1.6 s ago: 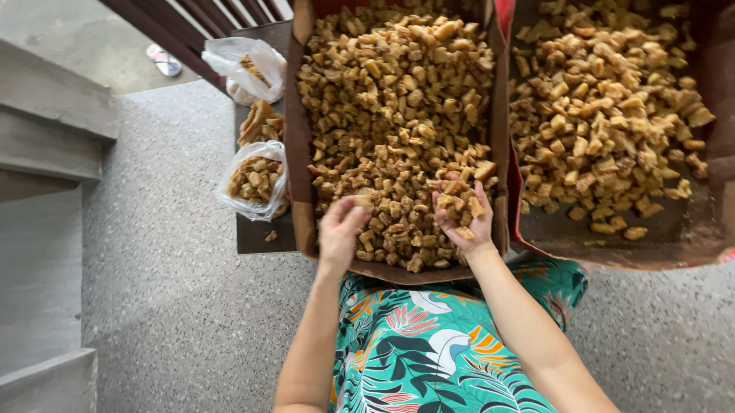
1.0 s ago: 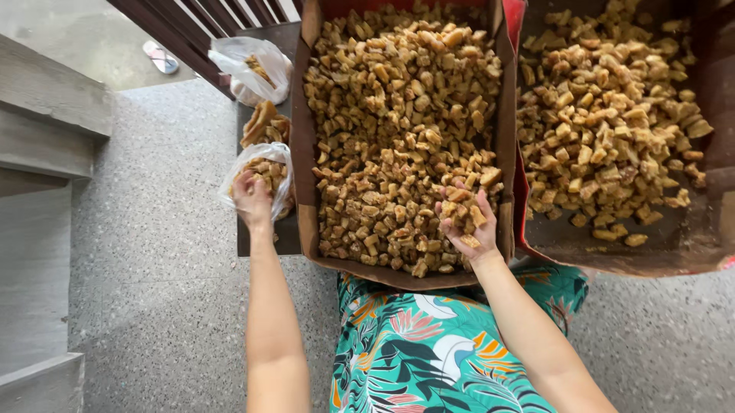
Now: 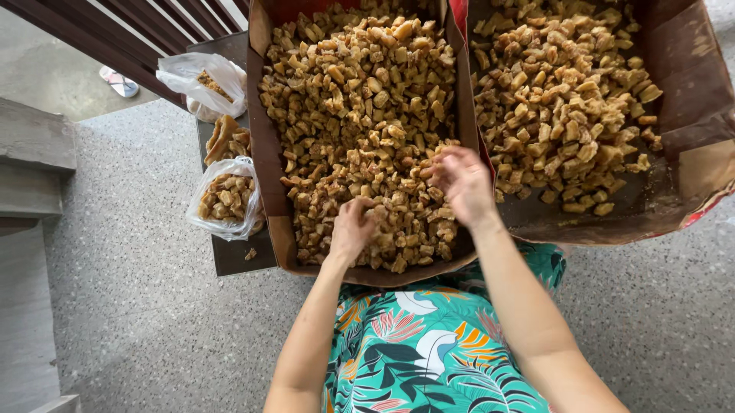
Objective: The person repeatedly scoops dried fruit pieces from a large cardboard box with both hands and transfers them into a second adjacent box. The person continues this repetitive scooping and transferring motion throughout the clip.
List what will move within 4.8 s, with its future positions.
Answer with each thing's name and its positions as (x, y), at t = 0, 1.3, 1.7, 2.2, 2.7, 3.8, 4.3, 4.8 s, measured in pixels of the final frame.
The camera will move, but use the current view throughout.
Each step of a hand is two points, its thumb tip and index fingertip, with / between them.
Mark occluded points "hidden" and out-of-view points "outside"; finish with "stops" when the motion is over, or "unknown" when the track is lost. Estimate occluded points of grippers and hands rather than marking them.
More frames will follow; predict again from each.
handful of golden-brown food pieces: hidden (426, 198) (419, 198) (418, 202) (410, 211) (409, 210) (415, 204) (415, 204)
left hand: (376, 216)/(370, 199) (402, 268)/(406, 233) (382, 203)/(382, 190) (378, 204)/(377, 175) (398, 201)/(390, 190) (387, 199)/(386, 194) (404, 205)/(398, 195) (363, 184)/(374, 175)
right hand: (449, 159)/(445, 153) (459, 178)/(431, 170) (452, 175)/(420, 171) (445, 176)/(415, 176) (420, 186)/(401, 190) (412, 193)/(403, 187) (424, 186)/(409, 182) (441, 177)/(408, 176)

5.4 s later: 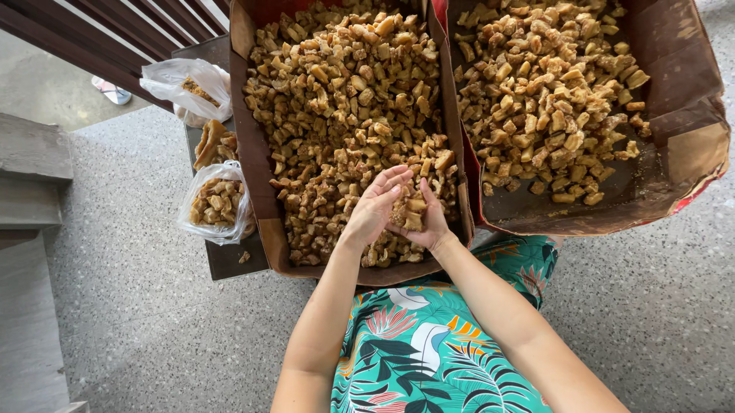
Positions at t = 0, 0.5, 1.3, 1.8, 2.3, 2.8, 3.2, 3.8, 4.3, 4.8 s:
left hand: (400, 189)/(405, 166) (418, 217)/(408, 199) (417, 213)/(411, 202) (382, 194)/(387, 188) (399, 193)/(400, 194) (405, 192)/(401, 190) (414, 203)/(411, 189) (412, 213)/(414, 195) (393, 210)/(387, 196) (215, 220)/(204, 220)
right hand: (426, 179)/(396, 182) (428, 179)/(398, 175) (421, 181)/(393, 181) (421, 182)/(397, 179) (412, 190)/(401, 186) (415, 188)/(408, 186) (433, 177)/(414, 179) (442, 175)/(412, 176) (438, 176)/(412, 175) (432, 181)/(408, 179)

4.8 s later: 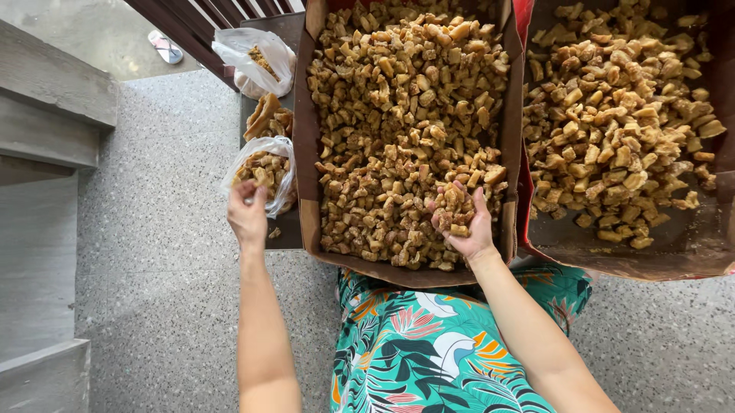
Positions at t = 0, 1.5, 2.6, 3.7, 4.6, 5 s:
handful of golden-brown food pieces: (455, 209) (631, 76) hidden hidden hidden hidden
handful of golden-brown food pieces: hidden hidden (447, 198) (455, 201) (457, 199) (462, 203)
left hand: (262, 186)/(250, 183) (441, 244)/(443, 206) (424, 181)/(440, 162) (438, 211)/(455, 183) (400, 198)/(381, 162) (398, 215)/(397, 196)
right hand: (482, 188)/(457, 182) (710, 72)/(642, 64) (473, 178)/(448, 172) (478, 180)/(447, 172) (480, 181)/(458, 171) (484, 181)/(461, 169)

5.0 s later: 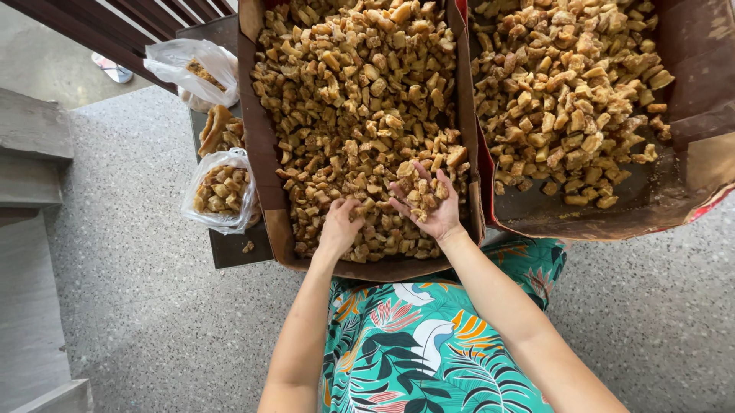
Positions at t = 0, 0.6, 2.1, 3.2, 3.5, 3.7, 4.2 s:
handful of golden-brown food pieces: (423, 194) (414, 192) (417, 195) (416, 197) (416, 195) (440, 176) hidden
left hand: (362, 216)/(359, 197) (376, 167)/(381, 166) (389, 181)/(396, 174) (399, 206)/(410, 173) (353, 199)/(350, 182) (370, 219)/(350, 192) (427, 203)/(407, 156)
right hand: (440, 169)/(416, 160) (438, 167)/(406, 161) (436, 170)/(408, 169) (431, 172)/(405, 172) (431, 172)/(414, 171) (459, 149)/(442, 150) (663, 51)/(657, 62)

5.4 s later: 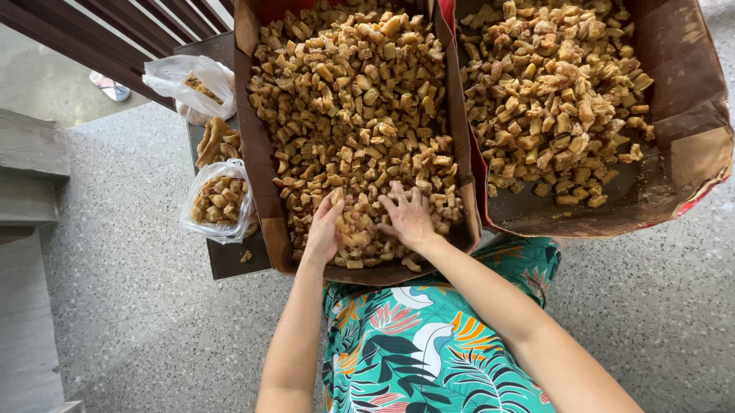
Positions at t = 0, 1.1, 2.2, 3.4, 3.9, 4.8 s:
left hand: (339, 201)/(343, 191) (401, 189)/(403, 170) (383, 206)/(384, 191) (238, 216)/(235, 216) (257, 202)/(253, 192) (374, 208)/(375, 197)
right hand: (380, 227)/(382, 194) (436, 170)/(404, 173) (431, 171)/(398, 169) (436, 173)/(401, 175) (435, 174)/(400, 177) (444, 169)/(402, 167)

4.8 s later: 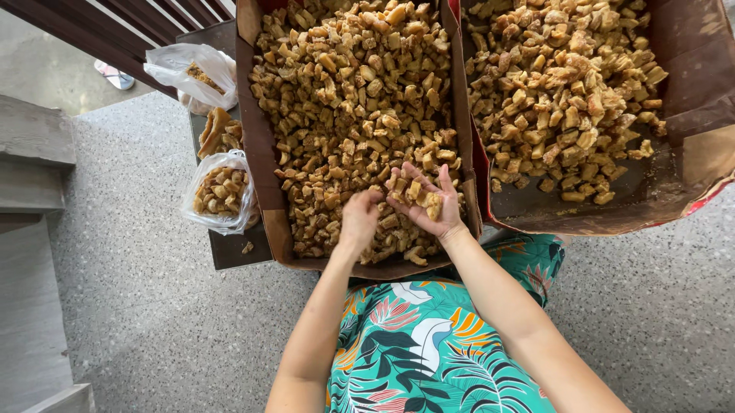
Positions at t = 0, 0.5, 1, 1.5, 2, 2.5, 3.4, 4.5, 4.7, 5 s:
left hand: (377, 203)/(378, 191) (410, 158)/(415, 154) (367, 241)/(365, 222) (375, 212)/(371, 187) (366, 199)/(355, 179) (429, 213)/(419, 206) (418, 204)/(415, 192) (397, 187)/(390, 176) (399, 186)/(390, 175) (387, 179)/(395, 172)
right hand: (449, 164)/(406, 162) (439, 167)/(409, 164) (440, 165)/(416, 161) (434, 169)/(409, 170) (439, 166)/(410, 164) (446, 167)/(420, 169) (435, 165)/(407, 161) (404, 190)/(399, 183) (406, 187)/(404, 178) (421, 178)/(409, 174)

